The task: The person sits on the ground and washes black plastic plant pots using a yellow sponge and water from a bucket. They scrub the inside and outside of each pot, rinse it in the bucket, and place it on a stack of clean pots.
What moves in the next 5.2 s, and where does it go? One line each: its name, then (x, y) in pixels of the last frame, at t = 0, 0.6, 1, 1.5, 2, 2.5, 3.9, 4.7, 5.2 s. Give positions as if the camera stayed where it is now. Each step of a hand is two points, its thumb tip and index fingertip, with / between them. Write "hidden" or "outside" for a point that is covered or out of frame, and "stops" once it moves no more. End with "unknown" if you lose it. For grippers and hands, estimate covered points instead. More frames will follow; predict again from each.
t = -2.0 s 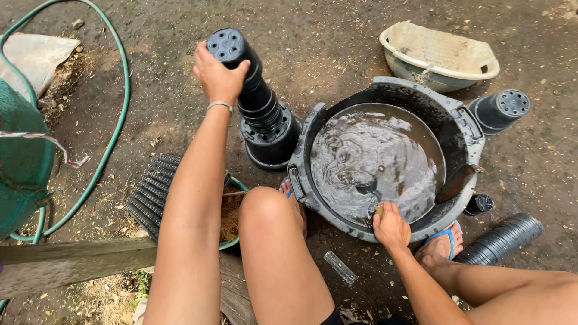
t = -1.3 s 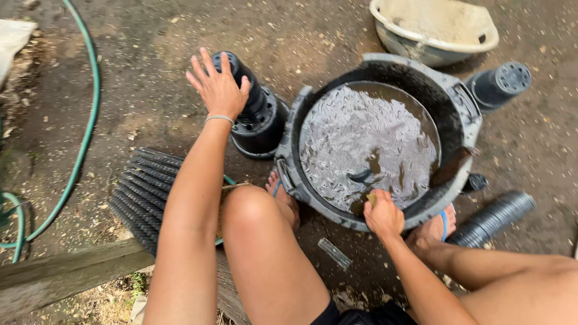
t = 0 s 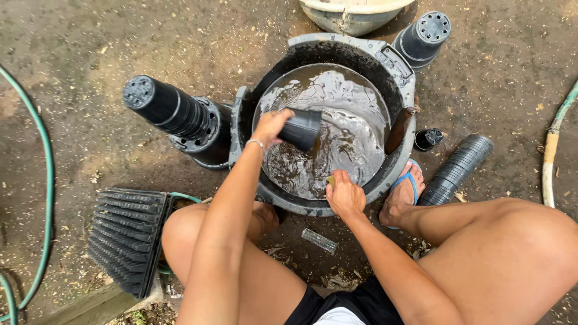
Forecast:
black plastic plant pot: (300, 128) (263, 84) (271, 58) (296, 47) (284, 40) (305, 45) (331, 47) (339, 49) (312, 55)
yellow sponge: (331, 181) (336, 105) (318, 60) (307, 67) (298, 73) hidden (335, 33) (313, 66) (338, 24)
left hand: (294, 111)/(291, 117) (229, 50)/(256, 51) (248, 35)/(254, 39) (267, 24)/(294, 31) (252, 17)/(282, 21) (276, 22)/(298, 33) (298, 41)/(335, 40) (306, 50)/(335, 56) (279, 31)/(313, 42)
right hand: (330, 185)/(335, 174) (338, 114)/(339, 95) (329, 71)/(323, 55) (314, 70)/(310, 56) (311, 80)/(304, 71) (308, 84)/(304, 75) (337, 21)/(339, 16) (317, 64)/(313, 55) (350, 38)/(345, 24)

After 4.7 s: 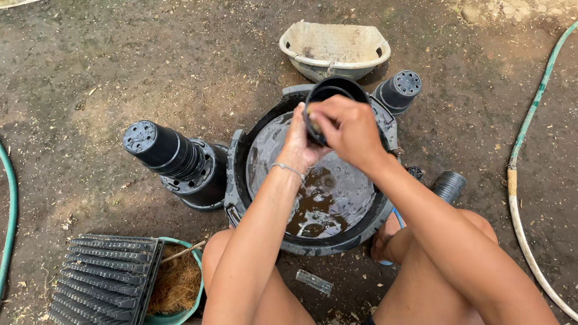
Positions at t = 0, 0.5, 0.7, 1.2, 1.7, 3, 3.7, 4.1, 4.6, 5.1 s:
black plastic plant pot: (334, 104) (317, 111) (312, 105) (298, 107) (304, 112) (321, 116) (320, 123) (323, 124) (308, 104) (329, 106)
yellow sponge: (313, 118) (335, 86) (330, 89) (303, 109) (302, 143) (307, 132) (315, 116) (330, 118) (348, 121) (335, 95)
left hand: (300, 101)/(325, 107) (279, 87)/(307, 95) (274, 85)/(302, 91) (256, 88)/(284, 85) (266, 93)/(288, 98) (286, 97)/(310, 109) (290, 96)/(314, 113) (294, 95)/(312, 113) (300, 84)/(284, 80) (345, 125)/(317, 77)
right hand: (317, 117)/(314, 109) (346, 96)/(342, 86) (338, 101)/(332, 91) (312, 120)/(309, 111) (303, 134)/(299, 137) (318, 131)/(317, 129) (325, 127)/(325, 125) (325, 137)/(320, 128) (352, 110)/(346, 103) (344, 101)/(338, 86)

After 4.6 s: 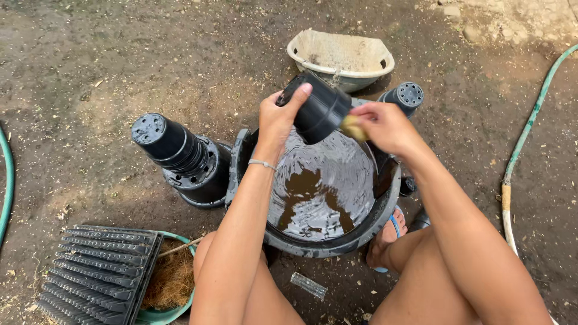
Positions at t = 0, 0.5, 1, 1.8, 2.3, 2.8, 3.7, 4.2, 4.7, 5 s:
black plastic plant pot: (315, 108) (336, 111) (337, 117) (305, 98) (295, 96) (306, 102) (299, 95) (319, 92) (301, 76) (320, 88)
yellow sponge: (352, 127) (343, 101) (337, 98) (343, 113) (366, 97) (352, 92) (318, 128) (358, 89) (348, 93) (343, 89)
left hand: (309, 89)/(294, 84) (350, 131)/(327, 83) (349, 135)/(329, 86) (323, 108)/(289, 77) (248, 75)/(289, 72) (260, 72)/(298, 72) (258, 83)/(290, 85) (298, 90)/(307, 99) (265, 81)/(299, 90) (300, 100)/(311, 102)
right hand: (358, 118)/(352, 111) (351, 107)/(347, 93) (347, 108)/(341, 96) (354, 109)/(345, 104) (372, 99)/(369, 90) (360, 102)/(361, 87) (327, 127)/(320, 120) (363, 99)/(366, 80) (353, 103)/(356, 89) (347, 105)/(352, 89)

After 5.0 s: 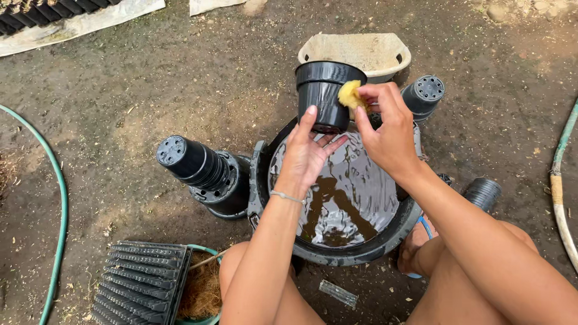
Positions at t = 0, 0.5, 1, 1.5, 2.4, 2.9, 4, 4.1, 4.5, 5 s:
black plastic plant pot: (329, 95) (337, 98) (328, 97) (332, 92) (332, 93) (339, 95) (338, 94) (331, 89) (363, 117) (334, 88)
yellow sponge: (351, 94) (356, 97) (349, 100) (347, 102) (358, 97) (374, 79) (371, 99) (366, 100) (370, 93) (349, 112)
left hand: (309, 109)/(322, 109) (333, 116)/(320, 104) (317, 114)/(300, 100) (328, 116)/(305, 98) (344, 120)/(297, 96) (357, 127)/(309, 93) (345, 135)/(327, 87) (340, 128)/(309, 82) (361, 155)/(359, 107) (338, 128)/(309, 83)
right hand: (357, 110)/(360, 93) (364, 103)/(363, 84) (352, 111)/(352, 88) (354, 110)/(354, 93) (365, 103)/(364, 87) (381, 89)/(382, 73) (379, 104)/(377, 90) (372, 108)/(373, 93) (376, 97)/(375, 82) (354, 120)/(358, 108)

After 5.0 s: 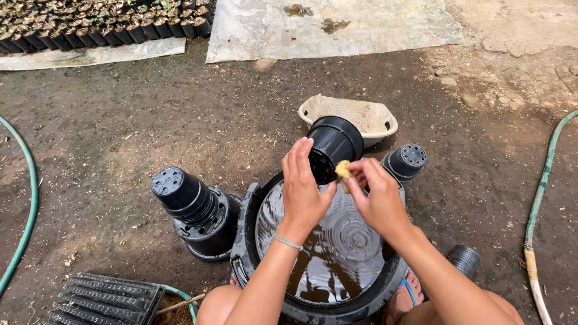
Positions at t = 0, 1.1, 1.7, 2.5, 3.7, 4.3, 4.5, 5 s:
black plastic plant pot: (332, 147) (352, 158) (363, 175) (349, 149) (312, 159) (304, 228) (297, 234) (293, 228)
yellow sponge: (344, 170) (374, 150) (367, 146) (384, 150) (364, 194) (339, 244) (339, 249) hidden
left hand: (333, 183)/(311, 140) (357, 185)/(322, 150) (357, 209)/(363, 167) (355, 176)/(319, 141) (318, 174)/(281, 149) (305, 233)/(278, 221) (308, 233)/(281, 226) (303, 225)/(275, 219)
right hand: (348, 178)/(352, 168) (380, 149)/(380, 146) (373, 151)/(375, 142) (390, 148)/(389, 144) (371, 195)/(367, 187) (342, 244)/(335, 237) (332, 250)/(335, 238) (332, 249)/(338, 258)

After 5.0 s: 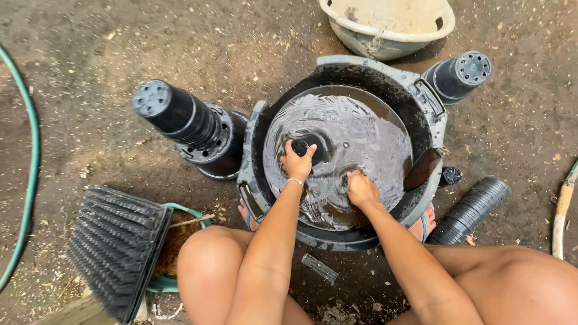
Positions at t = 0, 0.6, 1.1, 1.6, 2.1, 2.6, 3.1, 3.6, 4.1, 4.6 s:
black plastic plant pot: (306, 148) (226, 87) (151, 98) (164, 96) (157, 101) stops
yellow sponge: hidden hidden hidden hidden hidden (492, 102) (465, 76) (544, 40) (464, 96) (476, 116)
short stack of dusty black pots: (457, 78) (457, 78) (457, 78) (457, 78) (457, 78) (457, 78) (456, 76) (496, 54) (399, 121) (432, 121)
left hand: (317, 145)/(286, 136) (245, 71)/(193, 58) (159, 87)/(121, 64) (179, 98)/(156, 77) (257, 133)/(255, 115) (283, 145)/(276, 125) (268, 151)/(259, 132) (289, 146)/(278, 127) (323, 113)/(335, 121) (337, 169)/(320, 151)
right hand: (347, 171)/(352, 179) (390, 127)/(396, 125) (386, 139)/(389, 133) (434, 115)/(434, 112) (509, 112)/(493, 114) (467, 103)/(511, 87) (441, 77)/(487, 59) (506, 36)/(560, 23) (425, 95)/(459, 75) (431, 115)/(481, 81)

